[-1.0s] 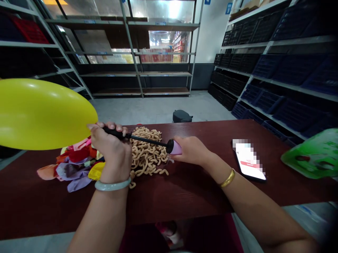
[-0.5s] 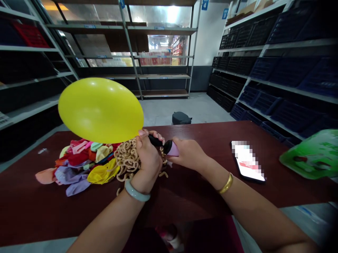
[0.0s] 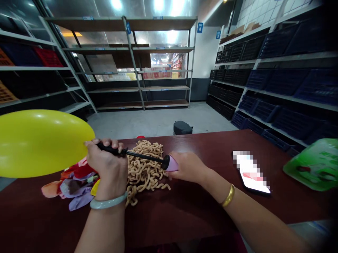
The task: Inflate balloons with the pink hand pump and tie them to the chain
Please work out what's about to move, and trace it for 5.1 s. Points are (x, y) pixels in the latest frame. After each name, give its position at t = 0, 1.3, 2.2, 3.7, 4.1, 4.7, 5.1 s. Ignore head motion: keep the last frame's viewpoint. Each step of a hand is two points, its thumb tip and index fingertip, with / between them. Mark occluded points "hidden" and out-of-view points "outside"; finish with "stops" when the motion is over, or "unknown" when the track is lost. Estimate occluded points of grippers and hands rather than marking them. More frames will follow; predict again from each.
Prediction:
yellow inflated balloon: (41, 143) (40, 136) (36, 135) (69, 133) (106, 127) (47, 134) (113, 126)
left hand: (90, 139)/(100, 142) (104, 137)/(108, 142) (101, 135)/(109, 140) (116, 137)/(124, 143) (146, 141)/(150, 146) (102, 138)/(110, 142) (148, 141)/(152, 146)
right hand: (167, 173)/(172, 161) (170, 171)/(175, 160) (167, 173)/(172, 161) (169, 172)/(174, 161) (167, 171)/(173, 160) (169, 173)/(174, 162) (168, 170)/(168, 150)

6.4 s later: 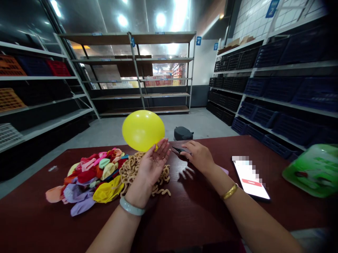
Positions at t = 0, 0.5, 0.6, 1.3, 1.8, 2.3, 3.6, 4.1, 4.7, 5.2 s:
yellow inflated balloon: (143, 131) (158, 128) (155, 130) (157, 136) (2, 153) (69, 125) hidden (148, 123) (160, 118) (166, 122)
tan chain link: hidden hidden hidden hidden hidden (143, 143) (162, 146) hidden hidden (166, 148)
left hand: (157, 145)/(162, 141) (174, 155)/(175, 153) (171, 151)/(173, 150) (165, 149)/(170, 155) (87, 144)/(101, 151) (105, 140)/(115, 148) unknown
right hand: (182, 153)/(182, 148) (176, 158)/(175, 159) (181, 153)/(177, 156) (171, 160)/(171, 164) (132, 176)/(130, 176) (141, 139)/(142, 145) (160, 145)/(163, 150) (165, 140)/(168, 152) (164, 148)/(163, 148) (165, 147)/(166, 151)

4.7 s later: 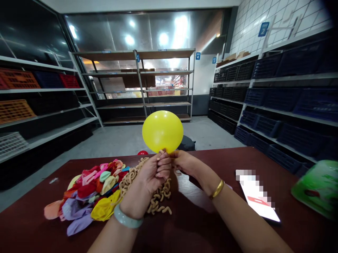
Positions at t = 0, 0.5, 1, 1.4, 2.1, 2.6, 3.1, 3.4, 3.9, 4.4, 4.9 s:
yellow inflated balloon: (163, 131) (168, 135) (162, 134) (160, 136) (161, 134) (159, 132) (155, 131) (156, 131) (155, 131) (152, 132) (151, 130)
left hand: (168, 154)/(163, 159) (168, 157)/(168, 163) (167, 163)/(171, 165) (168, 163)/(171, 168) (170, 163)/(173, 167) (169, 163)/(173, 168) (169, 165)/(172, 167) (170, 164)/(172, 169) (171, 164)/(172, 170) (169, 164)/(173, 168) (168, 164)/(172, 167)
right hand: (166, 161)/(165, 162) (167, 161)/(168, 166) (168, 165)/(169, 163) (171, 164)/(171, 165) (172, 162)/(173, 163) (173, 161)/(172, 164) (169, 164)/(169, 165) (169, 164)/(171, 165) (173, 161)/(173, 163) (172, 161)/(172, 162) (171, 164)/(170, 165)

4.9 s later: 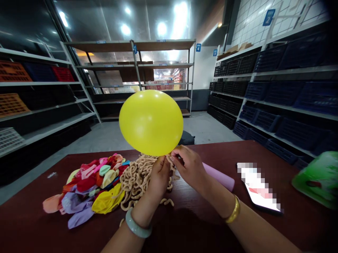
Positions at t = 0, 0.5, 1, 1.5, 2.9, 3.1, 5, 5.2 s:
yellow inflated balloon: (151, 122) (151, 127) (147, 125) (155, 122) (146, 137) (156, 129) hidden hidden
mint green balloon: (105, 169) (105, 169) (105, 169) (105, 169) (105, 169) (105, 169) (93, 158) (115, 149)
left hand: (170, 157)/(173, 159) (172, 158)/(174, 163) (170, 159)/(172, 165) (170, 154)/(173, 160) (170, 154)/(169, 163) (172, 155)/(170, 165) (144, 161)/(144, 155) (141, 152)/(126, 145)
right hand: (172, 156)/(172, 158) (170, 158)/(172, 157) (172, 157)/(172, 156) (173, 152)/(176, 154) (178, 149)/(175, 151) (172, 155)/(169, 161) (114, 150)/(116, 152) (135, 139)/(140, 142)

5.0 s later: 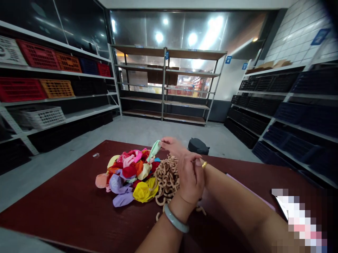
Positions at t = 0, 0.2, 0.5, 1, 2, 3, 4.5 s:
pink hand pump: (235, 181) (235, 181) (235, 181) (235, 181) (220, 180) (226, 177) (229, 178)
mint green balloon: (155, 149) (183, 146) (222, 160) (243, 174) (198, 155) (205, 150) (211, 154)
left hand: (196, 162)/(199, 157) (191, 153)/(179, 143) (214, 160)/(210, 159) (233, 180)/(230, 181) (187, 151)/(188, 149) (200, 153)/(193, 145) (201, 153)/(200, 150)
right hand: (158, 144)/(159, 147) (186, 140)/(185, 143) (213, 152)/(210, 154) (226, 160)/(221, 162) (215, 184)/(218, 176) stops

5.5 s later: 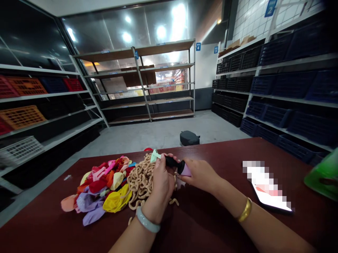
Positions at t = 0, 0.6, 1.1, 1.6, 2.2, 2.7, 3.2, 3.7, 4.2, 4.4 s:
mint green balloon: (155, 156) (114, 152) (141, 148) (138, 155) (110, 150) (151, 145) (134, 145) (123, 150) (138, 149) (108, 149)
left hand: (166, 155)/(167, 155) (132, 148)/(133, 148) (156, 152)/(160, 152) (150, 150)/(155, 153) (126, 146)/(130, 151) (164, 153)/(169, 155) (151, 149)/(152, 154) (145, 150)/(147, 155) (157, 151)/(158, 157) (135, 147)/(136, 153)
right hand: (180, 176)/(184, 166) (183, 178)/(185, 169) (182, 175)/(187, 166) (182, 175)/(186, 165) (182, 178)/(186, 169) (181, 176)/(184, 164) (176, 181)/(181, 170) stops

